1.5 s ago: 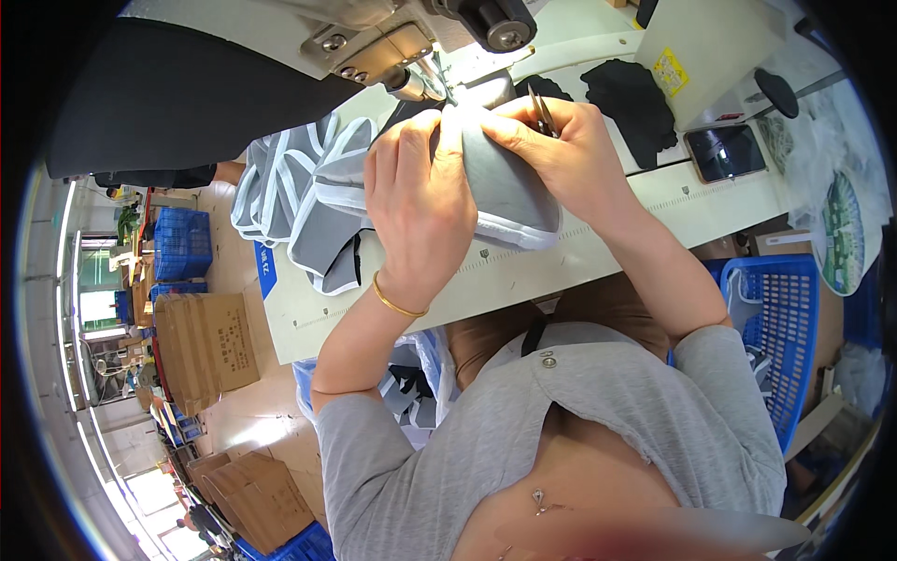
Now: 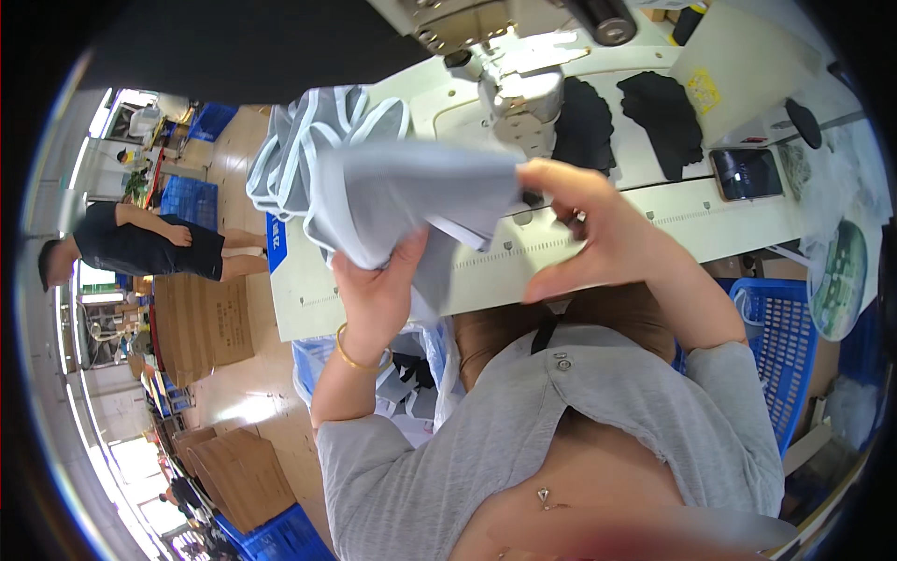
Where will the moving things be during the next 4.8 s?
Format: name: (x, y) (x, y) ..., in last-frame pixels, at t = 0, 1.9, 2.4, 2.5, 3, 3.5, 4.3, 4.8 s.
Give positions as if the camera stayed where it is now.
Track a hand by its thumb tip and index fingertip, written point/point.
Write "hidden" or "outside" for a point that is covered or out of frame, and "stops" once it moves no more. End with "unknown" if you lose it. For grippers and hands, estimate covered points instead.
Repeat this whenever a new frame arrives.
grey shoe upper with white trim and black lining: (406, 199) (524, 291) (525, 294) (525, 294) (499, 296) (416, 196) (428, 124) (406, 109)
metal thread snips: (575, 222) (623, 249) (587, 251) (590, 259) (585, 296) (575, 174) (595, 126) (556, 126)
left hand: (385, 236)/(386, 212) (532, 261)/(533, 252) (526, 252)/(521, 245) (527, 261)/(518, 252) (502, 272)/(498, 262) (470, 138)/(465, 126) (372, 176)/(383, 159) (230, 83)/(235, 66)
right hand: (525, 280)/(495, 178) (584, 250)/(567, 236) (574, 257)/(576, 242) (581, 264)/(579, 250) (571, 287)/(570, 275) (520, 173)/(515, 181) (544, 117)/(538, 133) (507, 124)/(500, 142)

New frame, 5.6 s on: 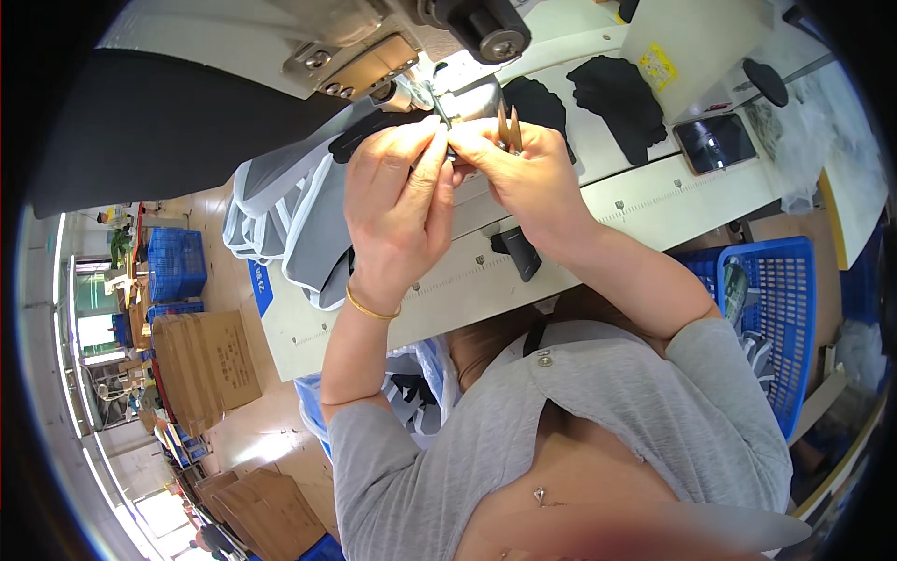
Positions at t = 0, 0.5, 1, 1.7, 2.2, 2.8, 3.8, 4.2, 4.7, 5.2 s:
grey shoe upper with white trim and black lining: (329, 140) (342, 125) (356, 116) (359, 112) (359, 111) (354, 111) (351, 136) (434, 320) (482, 292) (483, 303)
metal thread snips: (510, 133) (502, 148) (490, 150) (487, 153) (484, 156) (481, 155) (546, 218) (600, 104) (525, 203) (490, 244)
small black fabric piece: (517, 251) (517, 251) hidden hidden hidden hidden (527, 249) (558, 155) (523, 129) (523, 129)
left hand: (444, 167)/(443, 135) (436, 167)/(439, 134) (423, 159)/(430, 121) (420, 164)/(429, 118) (415, 166)/(428, 120) (409, 162)/(424, 119) (301, 146)/(292, 140) (356, 277)/(364, 262) (435, 236)/(458, 248) (449, 241)/(472, 248)
right hand: (459, 136)/(447, 151) (454, 153)/(433, 156) (448, 162)/(425, 163) (446, 170)/(423, 162) (444, 178)/(420, 160) (443, 183)/(411, 151) (531, 227)/(536, 218) (569, 114)/(574, 115) (514, 222)/(515, 195) (499, 263)/(494, 228)

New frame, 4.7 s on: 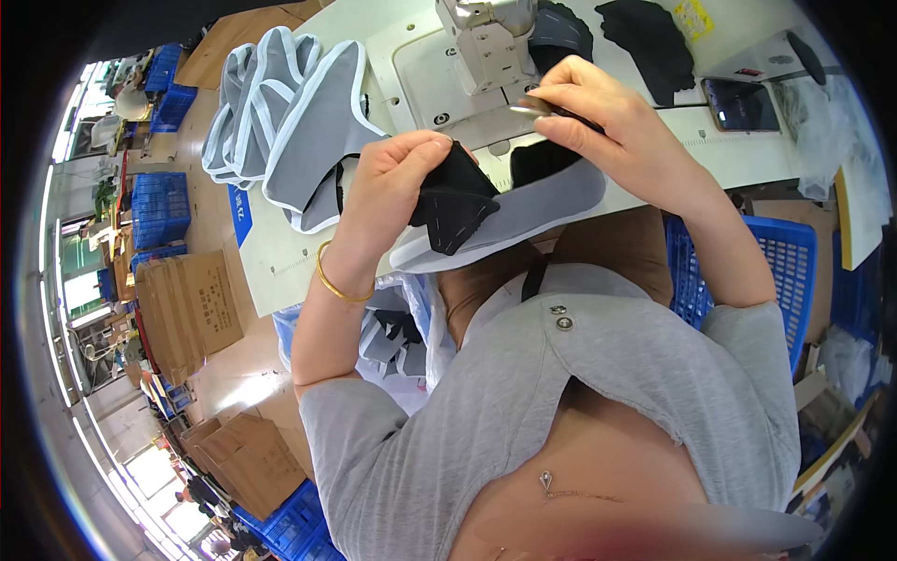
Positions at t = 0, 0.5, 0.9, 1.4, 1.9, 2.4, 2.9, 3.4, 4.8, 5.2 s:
grey shoe upper with white trim and black lining: (491, 210) (491, 222) (501, 226) (474, 153) (489, 158) (499, 161) (506, 210) (512, 181) (523, 150) (507, 168)
metal thread snips: (554, 112) (506, 156) (506, 167) (547, 185) (579, 128) (521, 89) (506, 113) (543, 119) (591, 118) (539, 82)
left hand: (443, 142)/(467, 159) (459, 148)/(483, 161) (474, 148)/(496, 164) (465, 190)/(470, 174) (455, 186)/(465, 174) (468, 153)/(418, 146) (448, 137)/(438, 112) (475, 138)/(474, 120) (515, 143)/(519, 136) (497, 189)/(492, 159)
right hand: (541, 130)/(540, 105) (514, 178)/(512, 139) (518, 191)/(516, 154) (549, 183)/(538, 158) (531, 153)/(547, 120) (498, 107)/(510, 113) (494, 138)/(506, 96) (507, 127)/(517, 105) (561, 135)/(576, 103) (505, 102)/(521, 83)

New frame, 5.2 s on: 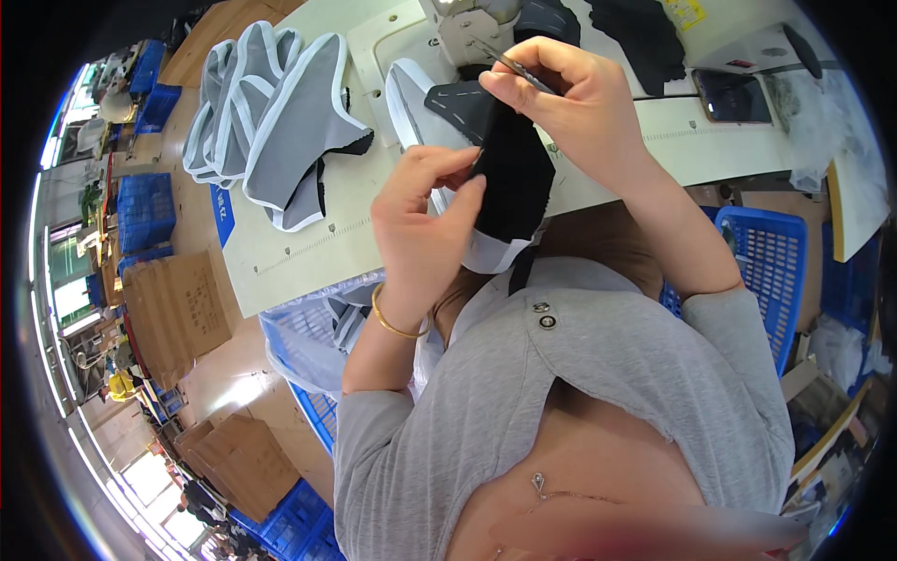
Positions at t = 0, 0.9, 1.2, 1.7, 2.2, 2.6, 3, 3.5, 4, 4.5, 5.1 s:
grey shoe upper with white trim and black lining: (488, 161) (474, 184) (480, 199) (328, 314) hidden hidden hidden hidden hidden hidden hidden
metal thread snips: (521, 72) (472, 137) (470, 153) (588, 171) (632, 89) (645, 33) (657, 130) (660, 113) (639, 39) (576, 45) (599, 122)
small black fabric piece: (545, 20) (545, 20) (545, 20) (545, 20) (545, 20) (589, 50) (602, 113) (613, 116) (561, 32) (536, 34) hidden
left hand: (478, 183)/(473, 152) (426, 168)/(437, 137) (442, 183)/(455, 147) (306, 351)/(304, 346) (399, 339)/(395, 346) (538, 148)/(546, 143) (601, 88)/(603, 88) (619, 106)/(615, 86) (564, 56)/(531, 25) (563, 117)/(556, 70) (342, 113)/(336, 114)
right hand: (486, 92)/(503, 73) (473, 160)/(475, 116) (475, 173)/(475, 127) (551, 158)/(541, 139) (598, 78)/(605, 60) (599, 36)/(599, 41) (623, 123)/(618, 124) (627, 105)/(629, 101) (599, 36)/(598, 40) (550, 47)/(557, 26) (555, 121)/(555, 93)

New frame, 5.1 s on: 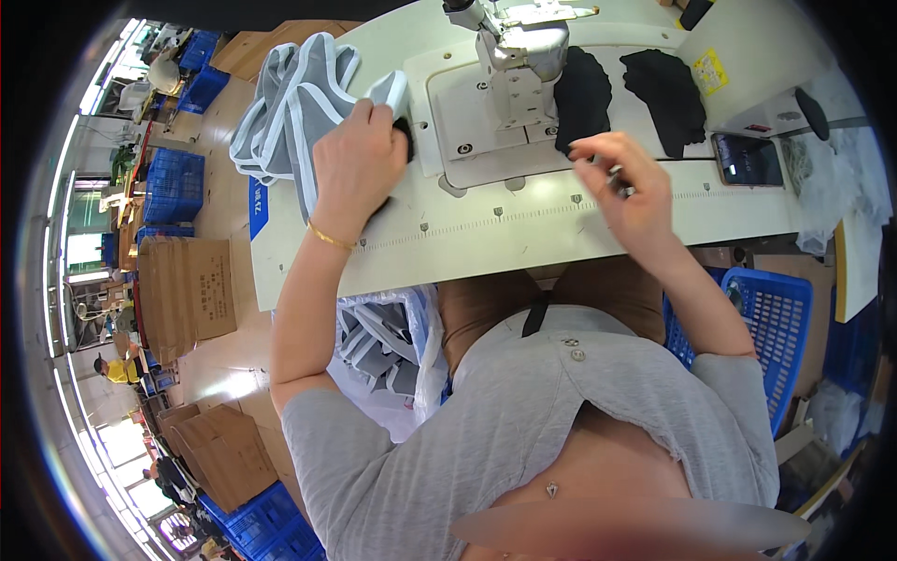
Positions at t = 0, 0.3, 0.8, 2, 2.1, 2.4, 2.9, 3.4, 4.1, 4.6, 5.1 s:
metal thread snips: (617, 178) (551, 220) (559, 216) (681, 124) (684, 124) (710, 134) (621, 212) (616, 221) (608, 200) (585, 107) (577, 69)
grey shoe upper with white trim and black lining: (336, 140) (499, 265) (513, 272) (552, 261) (552, 262) (562, 267) (572, 297) (570, 295) (553, 269) (505, 205) (497, 175)
small black fabric piece: (666, 98) (666, 98) (666, 98) (665, 131) (664, 128) (651, 143) (573, 243) (585, 247) (569, 221) (482, 113) (472, 77)
left hand: (393, 136)/(388, 137) (470, 209)/(469, 201) (508, 205)/(499, 198) (538, 186)/(538, 201) (538, 187)/(538, 202) (538, 193)/(546, 196) (522, 191)/(546, 197) (546, 207)/(547, 196) (528, 178)/(525, 171) (475, 62)/(477, 57) (468, 39)/(451, 44)
right hand: (579, 174)/(582, 149) (526, 226)/(522, 192) (520, 226)/(536, 231) (675, 123)/(677, 112) (675, 124)/(678, 113) (671, 142)/(666, 130) (587, 229)/(589, 224) (591, 239)/(595, 230) (580, 208)/(578, 191) (541, 112)/(540, 122) (531, 75)/(532, 92)

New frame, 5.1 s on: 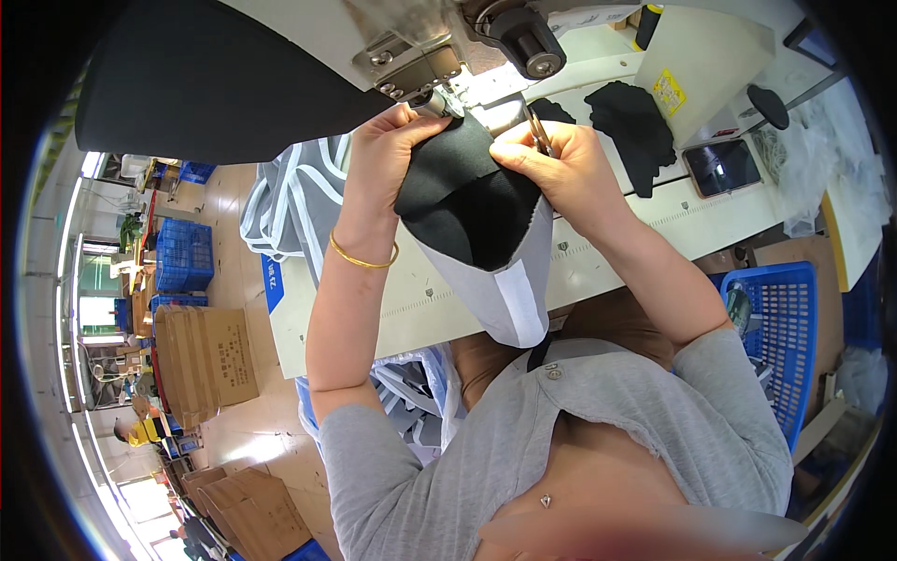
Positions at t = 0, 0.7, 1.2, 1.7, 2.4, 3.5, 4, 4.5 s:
metal thread snips: (538, 133) (533, 156) (552, 184) (536, 182) (531, 129) (501, 233) (581, 251) (562, 238)
grey shoe upper with white trim and black lining: (488, 238) (488, 237) (491, 250) (483, 248) (489, 210) (464, 262) (484, 314) (500, 294)
small black fabric piece: (446, 165) (455, 155) (447, 149) (436, 140) (415, 128) (440, 195) hidden hidden
left hand: (440, 121)/(425, 130) (425, 163)/(418, 134) (462, 196)/(479, 168) (452, 193)/(465, 166) (456, 162)/(456, 132) (428, 211)/(410, 162) (480, 286)/(484, 220) (462, 269)/(468, 274)
right hand: (499, 149)/(502, 162) (495, 151)/(524, 168) (512, 204)/(498, 189) (497, 201)/(484, 177) (498, 145)/(493, 150) (478, 221)/(482, 160) (542, 255)/(535, 208) (531, 244)/(541, 242)

